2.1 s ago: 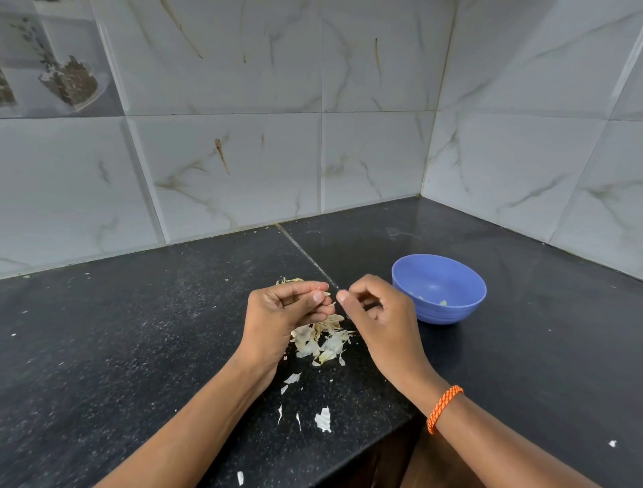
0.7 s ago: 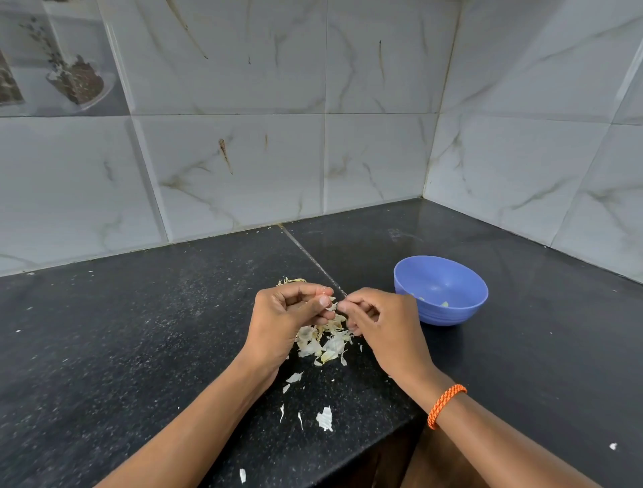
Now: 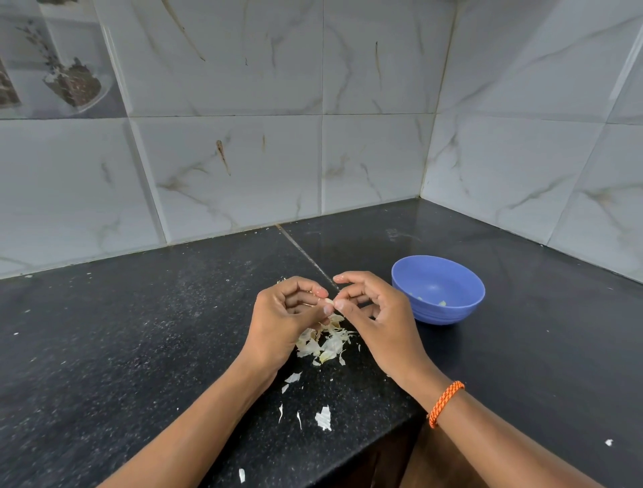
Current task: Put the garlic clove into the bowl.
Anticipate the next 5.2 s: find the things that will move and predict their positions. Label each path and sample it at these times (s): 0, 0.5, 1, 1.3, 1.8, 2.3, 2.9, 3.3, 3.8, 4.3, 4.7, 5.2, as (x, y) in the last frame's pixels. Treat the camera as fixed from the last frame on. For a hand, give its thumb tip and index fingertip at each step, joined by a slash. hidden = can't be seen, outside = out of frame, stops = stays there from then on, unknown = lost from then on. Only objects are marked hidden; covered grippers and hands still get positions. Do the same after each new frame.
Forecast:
small peeled garlic clove: (331, 302) (336, 294) (420, 259) hidden hidden hidden hidden hidden hidden hidden hidden hidden
left hand: (333, 307)/(324, 297) (318, 287)/(323, 302) (307, 287)/(302, 297) (294, 294)/(306, 272) (310, 310)/(314, 309) (292, 312)/(298, 317) (291, 350)/(281, 347) (298, 333)/(299, 324) (303, 338)/(302, 338) (294, 321)/(302, 324) (289, 322)/(296, 324) (291, 305)/(300, 300)
right hand: (340, 301)/(338, 281) (347, 290)/(344, 269) (417, 260)/(417, 262) (375, 285)/(360, 286) (308, 384)/(300, 382) (311, 385)/(299, 395) (332, 328)/(326, 329) (331, 338)/(325, 338) (322, 352)/(318, 347) (340, 323)/(333, 326) (320, 337)/(312, 337) (313, 307)/(312, 310)

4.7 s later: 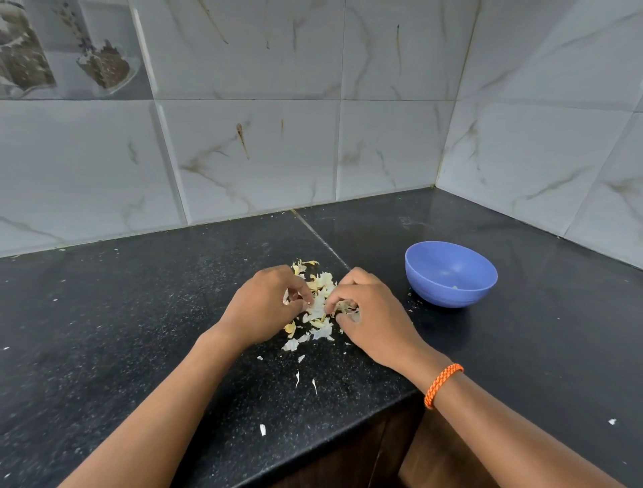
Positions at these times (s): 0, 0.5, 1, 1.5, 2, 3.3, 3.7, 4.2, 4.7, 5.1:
slender garlic clove: hidden hidden hidden hidden hidden (325, 274) (323, 271) (333, 281) (336, 281) (348, 279)
left hand: (305, 299)/(312, 301) (308, 282)/(317, 279) (316, 293)/(324, 292) (315, 303)/(312, 305) (298, 269)/(296, 290) (328, 290)/(333, 267) (330, 279)/(332, 261) (331, 279)/(329, 278) (332, 279)/(330, 284) (330, 279)/(334, 284)
right hand: (335, 314)/(327, 313) (329, 285)/(328, 287) (359, 297)/(348, 289) (347, 306)/(340, 296) (325, 307)/(319, 300) (329, 281)/(330, 276) (327, 274)/(327, 271) (341, 279)/(336, 273) (344, 280)/(339, 278) (353, 279)/(346, 273)

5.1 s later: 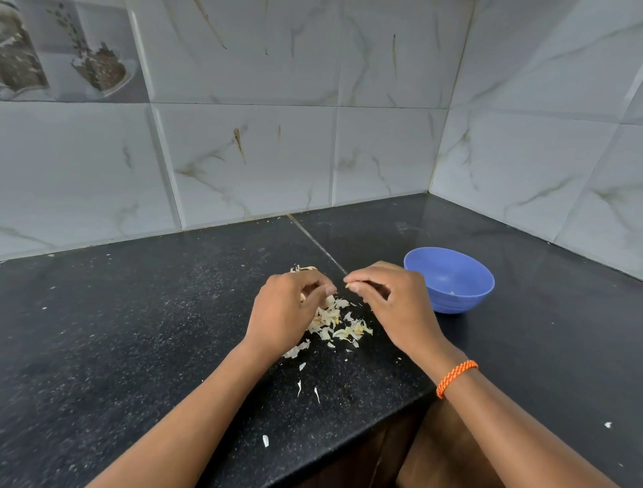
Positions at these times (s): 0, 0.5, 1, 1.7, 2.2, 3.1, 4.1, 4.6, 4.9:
slender garlic clove: (349, 286) (362, 279) (375, 272) (350, 297) (348, 296) (357, 294) (346, 301) (341, 300) (351, 295)
left hand: (331, 285)/(335, 291) (331, 289)/(329, 293) (323, 291)/(331, 261) (349, 304)/(343, 301) (344, 294)/(346, 296) (352, 291)/(359, 294) (347, 303)/(339, 302) (340, 299)/(338, 295) (338, 298)/(342, 292)
right hand: (354, 285)/(347, 280) (375, 292)/(362, 298) (383, 273)/(374, 277) (361, 298)/(358, 286) (358, 297)/(357, 295) (358, 293)/(356, 292) (362, 306)/(371, 299) (357, 299)/(350, 288) (356, 297)/(349, 290)

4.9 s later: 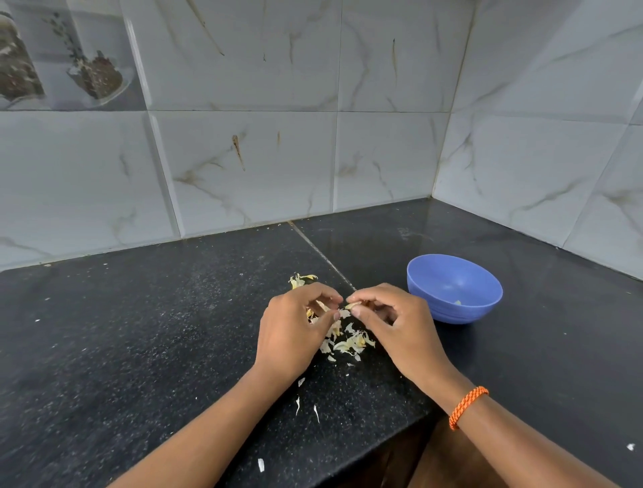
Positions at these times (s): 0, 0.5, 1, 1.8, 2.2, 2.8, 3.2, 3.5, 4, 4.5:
slender garlic clove: (352, 306) (361, 293) (370, 281) (343, 303) (343, 302) (342, 304) (345, 297) (343, 298) (346, 301) (351, 302)
left hand: (339, 309)/(342, 302) (320, 301)/(328, 272) (328, 302)/(337, 288) (344, 308)/(339, 311) (343, 301)/(339, 303) (340, 298)/(340, 303) (324, 304)/(342, 291) (337, 299)/(336, 301) (343, 305)/(345, 302) (347, 310)/(350, 301)
right hand: (357, 308)/(349, 300) (369, 295)/(361, 304) (378, 276)/(370, 279) (354, 306)/(348, 295) (349, 307)/(347, 304) (350, 301)/(346, 285) (353, 301)/(353, 292) (350, 304)/(350, 297) (349, 305)/(348, 307) (344, 308)/(353, 311)

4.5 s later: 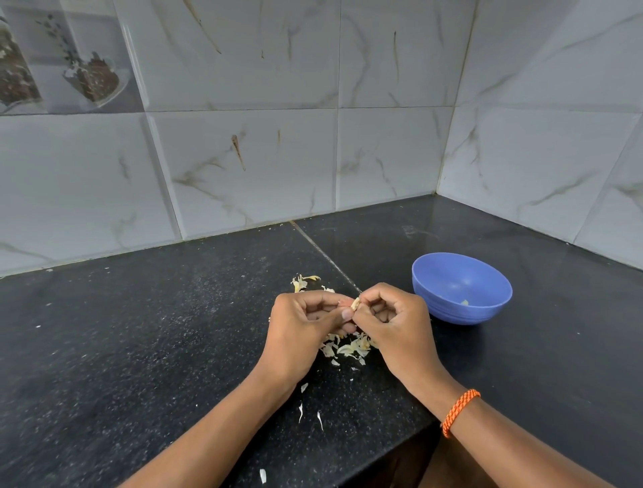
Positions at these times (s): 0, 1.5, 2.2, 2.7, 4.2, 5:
slender garlic clove: (355, 304) (344, 300) (347, 297) (360, 290) (356, 291) hidden
left hand: (350, 312)/(354, 303) (336, 292)/(337, 304) (339, 290)/(341, 299) (335, 289)/(336, 297) (336, 310)/(336, 300) (340, 303)/(329, 301)
right hand: (348, 310)/(357, 314) (359, 299)/(363, 314) (348, 304)/(348, 292) (362, 296)/(365, 289) (358, 304)/(358, 299) (379, 294)/(372, 296)

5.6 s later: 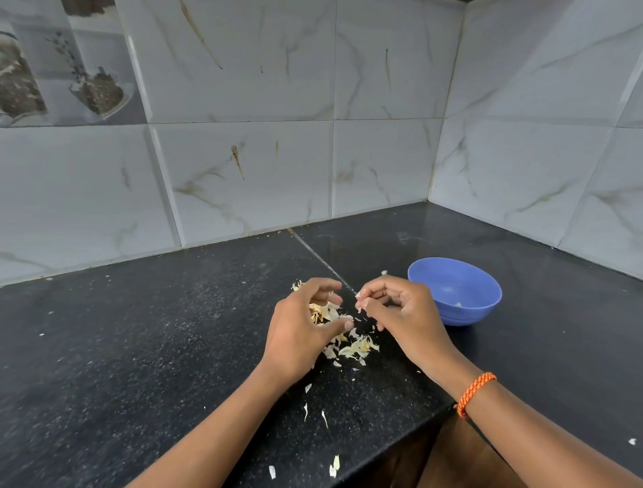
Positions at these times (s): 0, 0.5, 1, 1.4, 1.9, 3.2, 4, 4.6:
slender garlic clove: hidden (349, 284) (349, 284) (344, 282) (354, 286) (363, 304) (428, 280) hidden
left hand: (353, 320)/(343, 287) (337, 302)/(337, 298) (333, 280)/(340, 279) (332, 280)/(341, 277) (350, 283)/(354, 285) (355, 302)/(357, 283) (341, 307)/(345, 288) (288, 321)/(300, 303)
right hand: (364, 302)/(360, 301) (361, 314)/(353, 320) (374, 287)/(362, 286) (358, 281)/(350, 282) (354, 293)/(359, 281) (367, 304)/(375, 273) (433, 275)/(422, 246) (334, 313)/(318, 305)

